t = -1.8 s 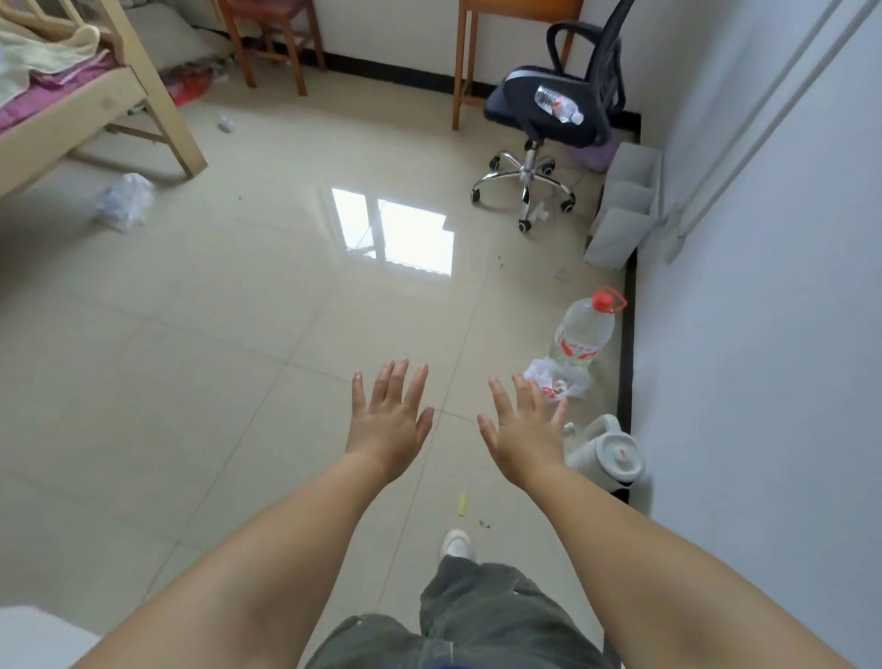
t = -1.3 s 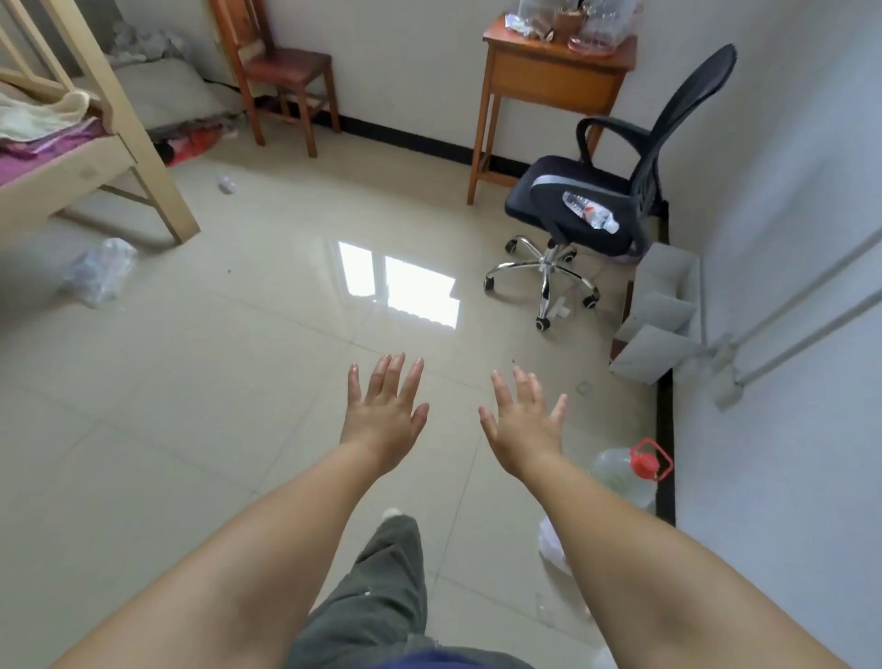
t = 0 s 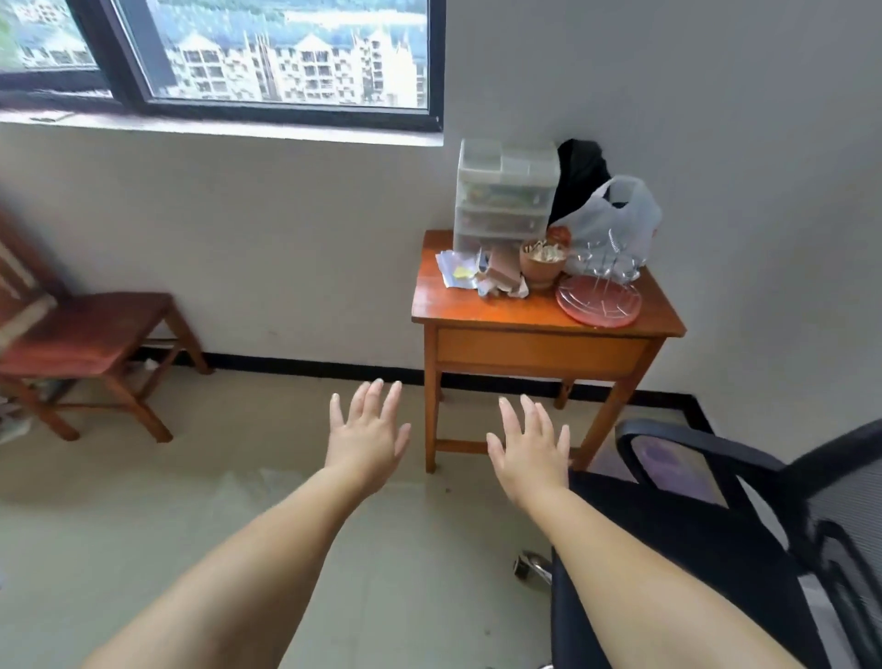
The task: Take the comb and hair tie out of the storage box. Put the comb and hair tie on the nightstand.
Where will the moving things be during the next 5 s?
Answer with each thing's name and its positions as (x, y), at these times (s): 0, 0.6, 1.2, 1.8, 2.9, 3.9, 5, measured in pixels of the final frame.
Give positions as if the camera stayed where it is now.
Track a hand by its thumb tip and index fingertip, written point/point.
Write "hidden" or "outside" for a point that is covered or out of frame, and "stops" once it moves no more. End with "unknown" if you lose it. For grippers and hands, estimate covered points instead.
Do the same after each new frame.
teal wide-tooth comb: hidden hidden (500, 202) (497, 215) (495, 195) outside hidden
teal rat-tail comb: hidden hidden (505, 195) (499, 210) (491, 185) outside hidden
beige and yellow hair tie: hidden hidden (474, 208) (476, 241) (459, 208) outside hidden
translucent plastic drawer: (504, 196) (504, 196) (505, 214) stops
left hand: (405, 419)/(392, 377) (457, 200)/(455, 180) (463, 174)/(467, 178) (484, 222)/(477, 220) (452, 199)/(453, 198) outside unknown
right hand: (493, 431)/(505, 396) (500, 220)/(502, 216) (504, 235)/(502, 225) (518, 211)/(513, 214) (499, 203)/(496, 205) outside unknown

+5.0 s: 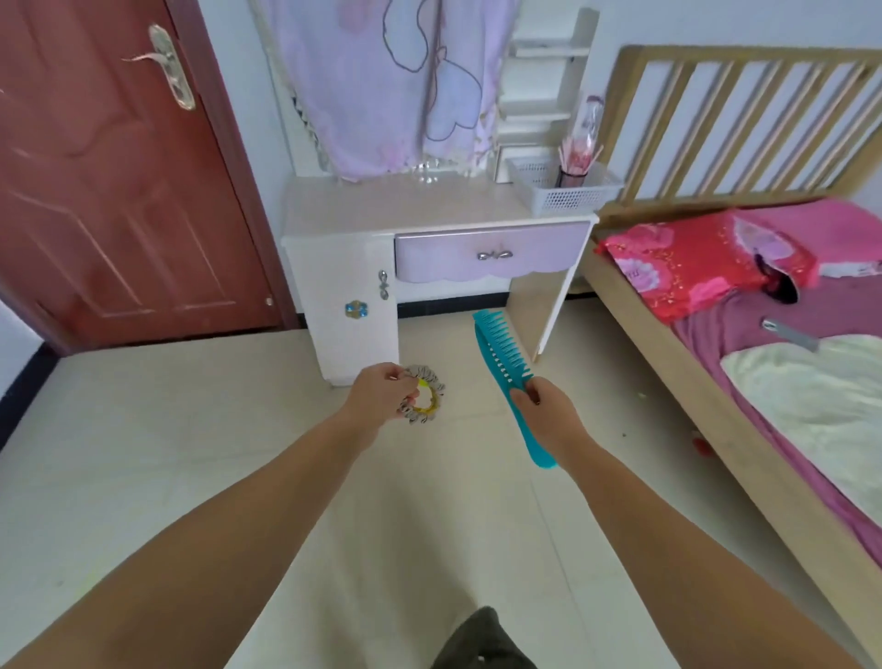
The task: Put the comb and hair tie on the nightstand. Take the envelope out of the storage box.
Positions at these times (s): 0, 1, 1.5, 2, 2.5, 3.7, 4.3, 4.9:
teal wide-tooth comb: (515, 383) (487, 192) (479, 191) (472, 196) stops
teal rat-tail comb: (510, 383) (484, 191) (482, 189) (492, 196) stops
beige and yellow hair tie: (420, 393) (456, 192) stops
left hand: (413, 382)/(417, 382) (453, 197)/(455, 195) (456, 198)/(455, 204) (437, 211)/(435, 203) (474, 196)/(479, 196) unknown
right hand: (512, 386)/(514, 399) (491, 203)/(490, 205) (485, 199)/(486, 204) (496, 205)/(498, 208) (510, 226)/(525, 224) unknown

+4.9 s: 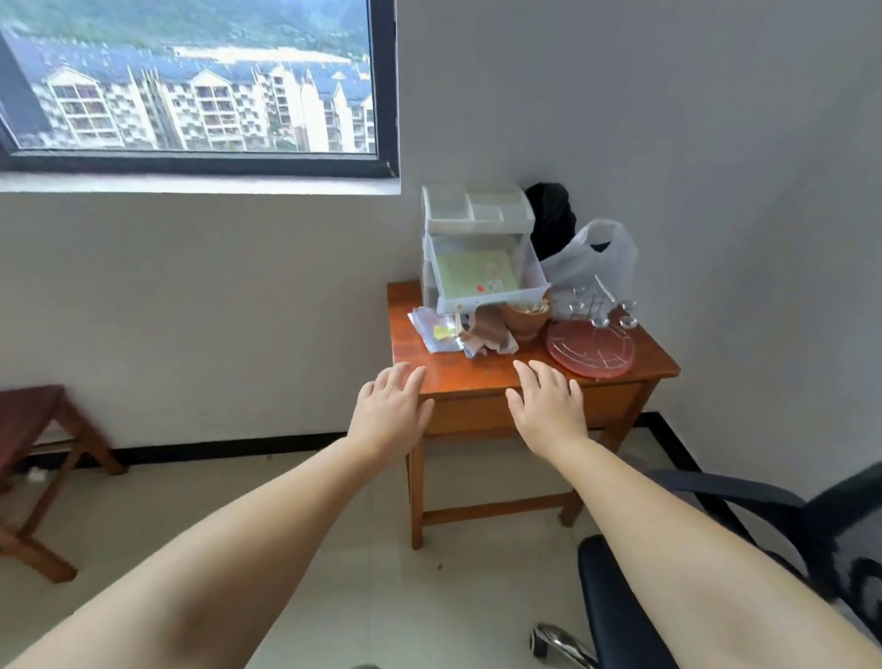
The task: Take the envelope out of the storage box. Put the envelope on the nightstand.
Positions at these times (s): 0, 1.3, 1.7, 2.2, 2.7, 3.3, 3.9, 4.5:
green cartoon envelope: (477, 272) (519, 260) (492, 283) (429, 281) (182, 510) hidden hidden hidden
translucent plastic drawer: (485, 276) (461, 260) (474, 248) hidden hidden hidden hidden hidden
left hand: (430, 398)/(421, 365) (453, 282)/(431, 279) (444, 251)/(425, 259) (359, 295)/(374, 301) (157, 591)/(161, 567) unknown
right hand: (512, 389)/(518, 362) (546, 231)/(537, 233) (503, 255)/(499, 261) (446, 243)/(443, 245) (248, 470)/(231, 474) unknown

